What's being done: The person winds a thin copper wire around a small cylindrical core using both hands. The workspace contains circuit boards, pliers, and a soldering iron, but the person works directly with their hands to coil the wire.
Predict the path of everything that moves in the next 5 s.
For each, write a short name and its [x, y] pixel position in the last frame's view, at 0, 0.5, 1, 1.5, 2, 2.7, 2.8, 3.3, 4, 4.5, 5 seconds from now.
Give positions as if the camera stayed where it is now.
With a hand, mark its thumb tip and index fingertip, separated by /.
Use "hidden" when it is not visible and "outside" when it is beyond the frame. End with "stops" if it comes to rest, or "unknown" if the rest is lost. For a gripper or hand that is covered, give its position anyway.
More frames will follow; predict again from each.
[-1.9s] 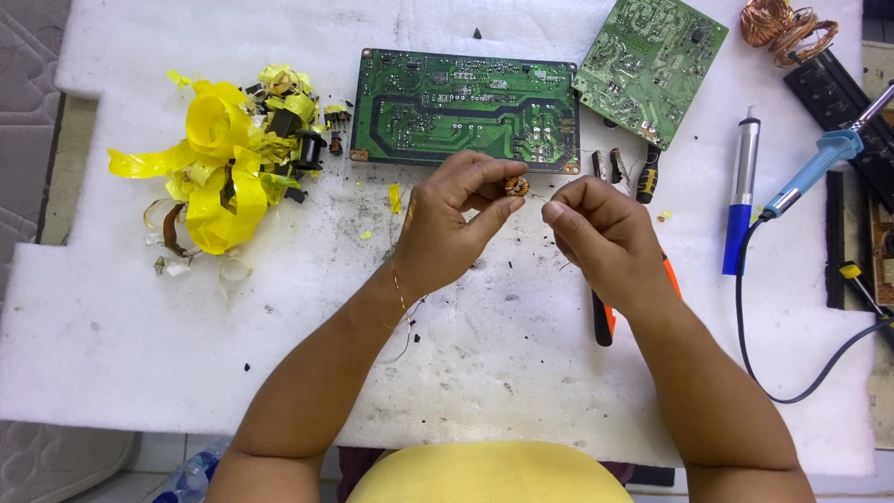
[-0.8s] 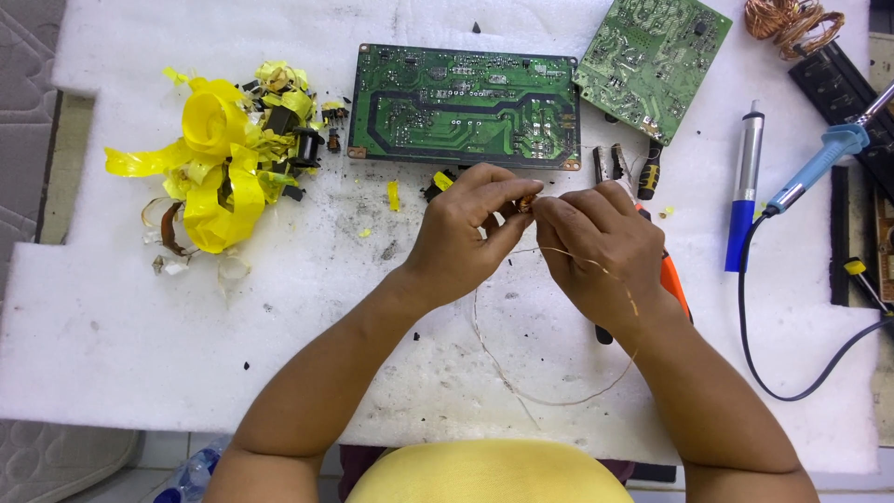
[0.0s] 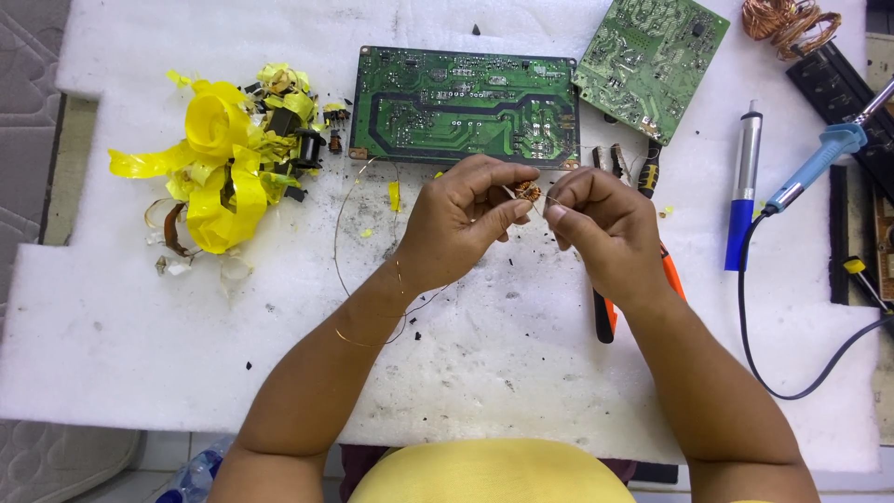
small copper wire coil with a loose strand: [527, 191] [513, 187] [505, 179] [518, 185] [525, 196] [510, 185] [511, 184] [525, 201] [520, 190] [514, 179] [482, 150]
left hand: [523, 203]/[532, 167] [516, 197]/[523, 163] [504, 189]/[511, 157] [515, 201]/[524, 165] [520, 206]/[530, 172] [509, 197]/[518, 163] [509, 197]/[516, 163] [521, 208]/[534, 178] [518, 205]/[526, 169] [512, 188]/[517, 152] [479, 163]/[483, 128]
right hand: [553, 209]/[553, 216] [559, 206]/[556, 198] [551, 203]/[552, 198] [564, 186]/[556, 171] [549, 214]/[554, 219] [561, 220]/[555, 218] [562, 222]/[556, 213] [549, 208]/[542, 211] [563, 192]/[544, 198] [529, 220]/[534, 223] [542, 251]/[538, 269]

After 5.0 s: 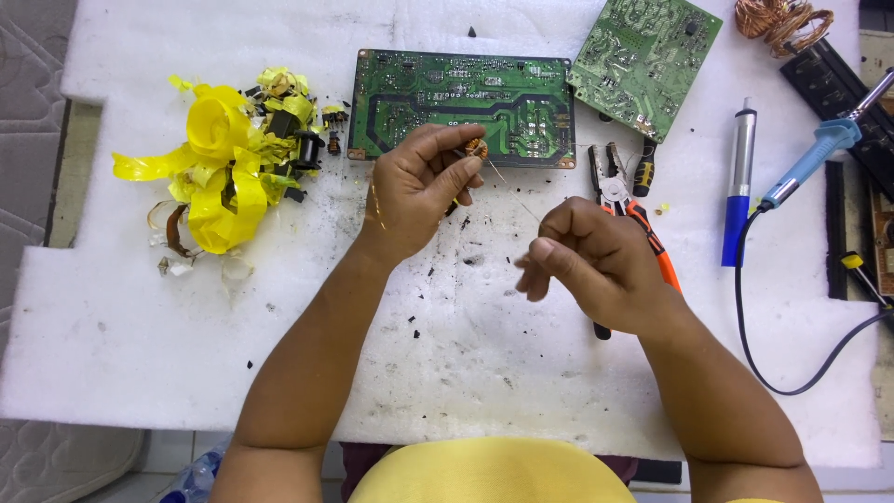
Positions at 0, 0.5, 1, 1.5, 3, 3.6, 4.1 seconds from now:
small copper wire coil with a loose strand: [476, 148] [509, 185] [517, 195] [518, 195] [500, 175] [511, 186] [520, 203]
left hand: [475, 161]/[478, 127] [508, 197]/[511, 162] [516, 209]/[524, 177] [512, 208]/[522, 175] [500, 185]/[506, 153] [507, 200]/[516, 166] [520, 216]/[531, 184]
right hand: [536, 247]/[532, 264] [552, 214]/[542, 198] [533, 210]/[532, 200] [535, 202]/[527, 206] [545, 234]/[530, 228] [539, 213]/[534, 201] [532, 206]/[526, 204]

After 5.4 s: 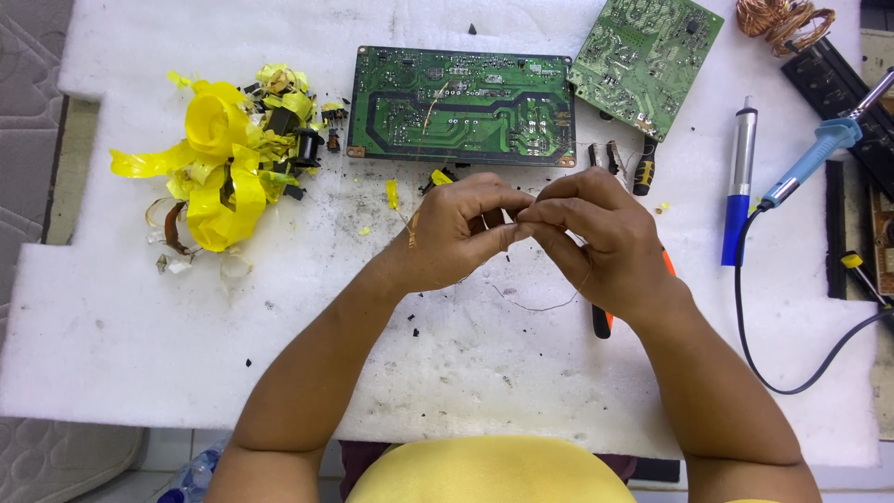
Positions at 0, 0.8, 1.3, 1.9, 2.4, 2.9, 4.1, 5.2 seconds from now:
small copper wire coil with a loose strand: hidden [494, 162] [507, 175] [514, 192] [511, 192] [514, 187] [519, 198] [508, 177]
left hand: [529, 229]/[541, 204] [492, 172]/[493, 139] [502, 185]/[506, 151] [509, 200]/[520, 168] [508, 202]/[519, 170] [509, 196]/[516, 164] [519, 207]/[526, 175] [507, 190]/[511, 153]
right hand: [532, 219]/[525, 214] [536, 213]/[523, 228] [535, 298]/[508, 235] [556, 202]/[561, 187] [550, 208]/[553, 196] [514, 219]/[521, 209] [556, 204]/[558, 195] [512, 222]/[519, 195]

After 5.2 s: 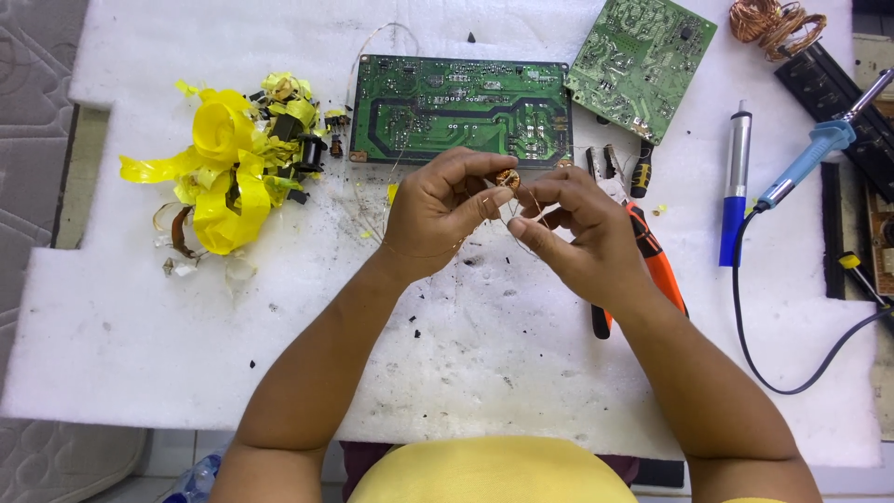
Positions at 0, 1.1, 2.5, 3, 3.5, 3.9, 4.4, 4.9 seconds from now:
small copper wire coil with a loose strand: [507, 179] [477, 148] [511, 185] [449, 129] [513, 188] [516, 193] [524, 203] [524, 202]
left hand: [507, 191]/[510, 156] [472, 158]/[474, 129] [508, 195]/[512, 162] [450, 139]/[449, 112] [508, 198]/[514, 168] [514, 205]/[520, 173] [524, 212]/[531, 183] [523, 213]/[529, 181]
right hand: [511, 224]/[518, 197] [522, 304]/[505, 231] [508, 225]/[513, 213] [533, 272]/[480, 259] [546, 212]/[530, 195] [547, 218]/[534, 213] [535, 213]/[538, 197] [540, 199]/[551, 183]

